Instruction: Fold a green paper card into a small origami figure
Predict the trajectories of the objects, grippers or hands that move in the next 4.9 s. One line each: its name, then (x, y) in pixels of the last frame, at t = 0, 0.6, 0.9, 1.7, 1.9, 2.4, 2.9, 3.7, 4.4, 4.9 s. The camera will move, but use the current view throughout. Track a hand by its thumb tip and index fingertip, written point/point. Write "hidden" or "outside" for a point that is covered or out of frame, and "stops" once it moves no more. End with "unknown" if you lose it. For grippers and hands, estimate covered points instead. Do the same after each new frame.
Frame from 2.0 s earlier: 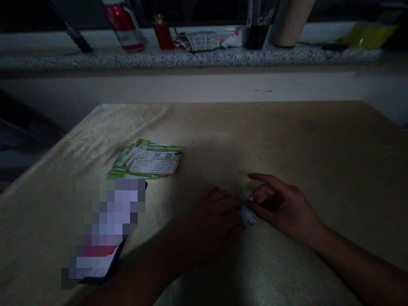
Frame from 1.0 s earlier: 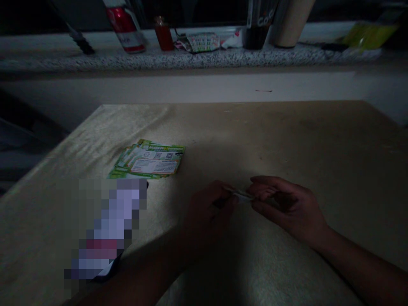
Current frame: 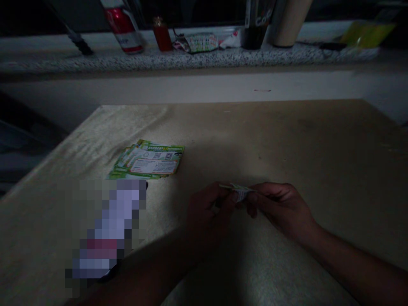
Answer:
folded green and white paper card: (240, 192) (240, 193) (240, 193) (240, 194) (241, 194) (240, 195) (242, 200) stops
left hand: (236, 195)/(240, 203) (236, 195)/(240, 202) (235, 195)/(239, 203) (235, 194)/(226, 204) (235, 193)/(226, 203) (235, 193)/(216, 198) (240, 199)/(233, 190) (240, 200)/(239, 200) stops
right hand: (248, 198)/(245, 202) (250, 197)/(243, 197) (247, 200)/(243, 202) (250, 195)/(248, 200) (250, 195)/(248, 201) (251, 196)/(248, 201) (250, 196)/(251, 204) (252, 195)/(255, 210) stops

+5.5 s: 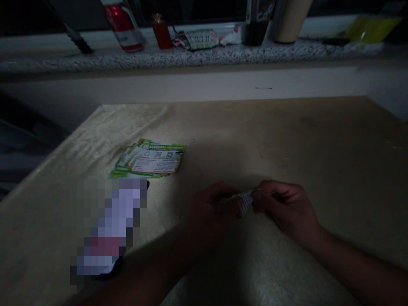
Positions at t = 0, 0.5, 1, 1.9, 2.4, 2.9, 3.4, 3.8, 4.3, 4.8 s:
folded green and white paper card: (244, 201) (244, 201) (244, 202) (243, 199) (242, 198) (240, 196) (240, 196) (233, 184) (238, 189) (244, 203)
left hand: (243, 201)/(243, 199) (241, 198)/(241, 199) (240, 198)/(239, 199) (239, 199)/(237, 198) (237, 195)/(236, 194) (238, 194)/(236, 192) (238, 193)/(233, 191) (232, 189)/(222, 182) (236, 193)/(241, 194) (245, 211)/(248, 208)
right hand: (253, 194)/(258, 206) (253, 194)/(257, 208) (251, 197)/(257, 211) (244, 203)/(252, 216) (242, 207)/(251, 219) (241, 209)/(250, 221) (241, 215)/(248, 225) (252, 195)/(256, 203) (254, 193)/(257, 196) (249, 203)/(251, 204)

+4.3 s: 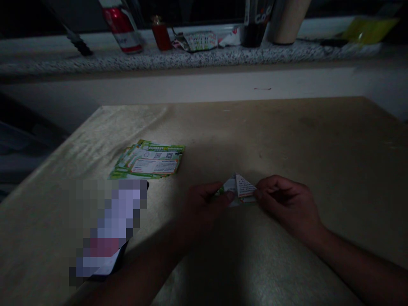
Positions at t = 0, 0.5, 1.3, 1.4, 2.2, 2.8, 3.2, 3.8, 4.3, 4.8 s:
folded green and white paper card: (238, 190) (244, 203) (251, 206) (251, 207) (253, 209) (266, 208) (253, 203) (245, 206) (265, 206) (253, 206)
left hand: (235, 193)/(240, 194) (245, 211)/(247, 209) (242, 206)/(240, 208) (242, 207)/(241, 208) (241, 207)/(239, 215) (244, 214)/(244, 223) (243, 215)/(248, 219) (228, 205)/(233, 207) (244, 212)/(243, 224) (243, 219)/(248, 225)
right hand: (253, 193)/(256, 196) (248, 203)/(250, 205) (247, 213)/(248, 220) (248, 214)/(249, 221) (248, 217)/(257, 228) (256, 207)/(256, 213) (259, 200)/(262, 208) (270, 183)/(267, 185) (258, 206)/(258, 210) (261, 195)/(263, 202)

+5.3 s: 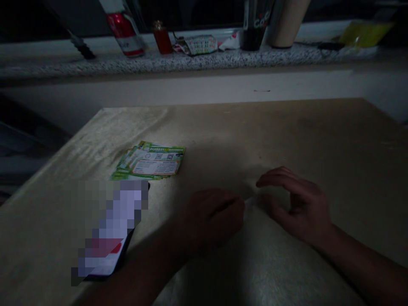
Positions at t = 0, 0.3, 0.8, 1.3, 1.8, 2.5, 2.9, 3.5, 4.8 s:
folded green and white paper card: (248, 204) (260, 206) (252, 203) (249, 202) (252, 211) (256, 201) (250, 204) (250, 205) (235, 217)
left hand: (237, 208)/(239, 215) (247, 213)/(247, 222) (238, 216)/(244, 219) (243, 209)/(244, 208) (244, 212)/(246, 217) (215, 190)/(217, 190) (242, 205)/(242, 205) (239, 203)/(240, 206) (237, 196)/(231, 201)
right hand: (263, 195)/(258, 190) (257, 207)/(256, 210) (266, 186)/(266, 194) (255, 204)/(251, 206) (252, 210)/(248, 211) (269, 203)/(268, 211) (254, 203)/(252, 201) (250, 206)/(246, 203) (257, 226)/(259, 231)

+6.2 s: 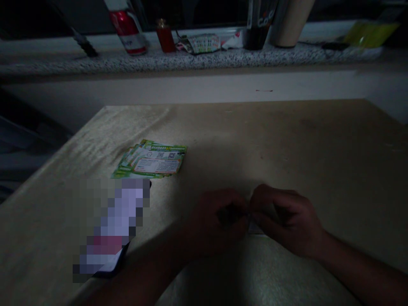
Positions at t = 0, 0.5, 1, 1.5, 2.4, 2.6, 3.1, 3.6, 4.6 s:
folded green and white paper card: (254, 224) (262, 222) (261, 215) (253, 214) (244, 208) (245, 209) (246, 207) (246, 208) (240, 209)
left hand: (247, 222)/(246, 223) (244, 219)/(241, 220) (239, 211)/(235, 212) (244, 206)/(242, 207) (235, 201)/(237, 197) (235, 202)/(239, 193) (243, 207)/(240, 193) (243, 207)/(234, 201) (232, 219)/(226, 214)
right hand: (253, 215)/(257, 220) (263, 198)/(263, 202) (265, 191)/(265, 195) (253, 200)/(255, 201) (246, 197)/(247, 199) (247, 198)/(246, 198) (250, 200)/(243, 193) (253, 203)/(247, 201) (265, 217)/(256, 207)

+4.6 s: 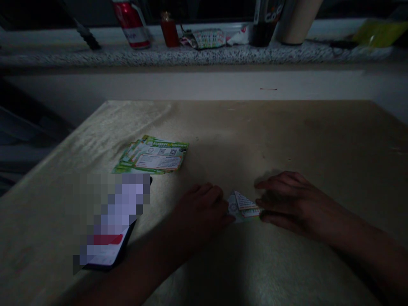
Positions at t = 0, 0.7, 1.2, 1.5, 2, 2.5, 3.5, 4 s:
left hand: (232, 218)/(226, 212) (225, 220)/(233, 209) (225, 218)/(232, 213) (226, 217)/(233, 212) (228, 212)/(228, 213) (224, 208)/(223, 210) (224, 205)/(217, 209) (224, 207)/(219, 209)
right hand: (266, 217)/(257, 206) (258, 222)/(247, 210) (257, 219)/(247, 211) (258, 216)/(247, 210) (257, 218)/(249, 212) (258, 210)/(249, 210) (257, 201)/(263, 210) (254, 203)/(259, 205)

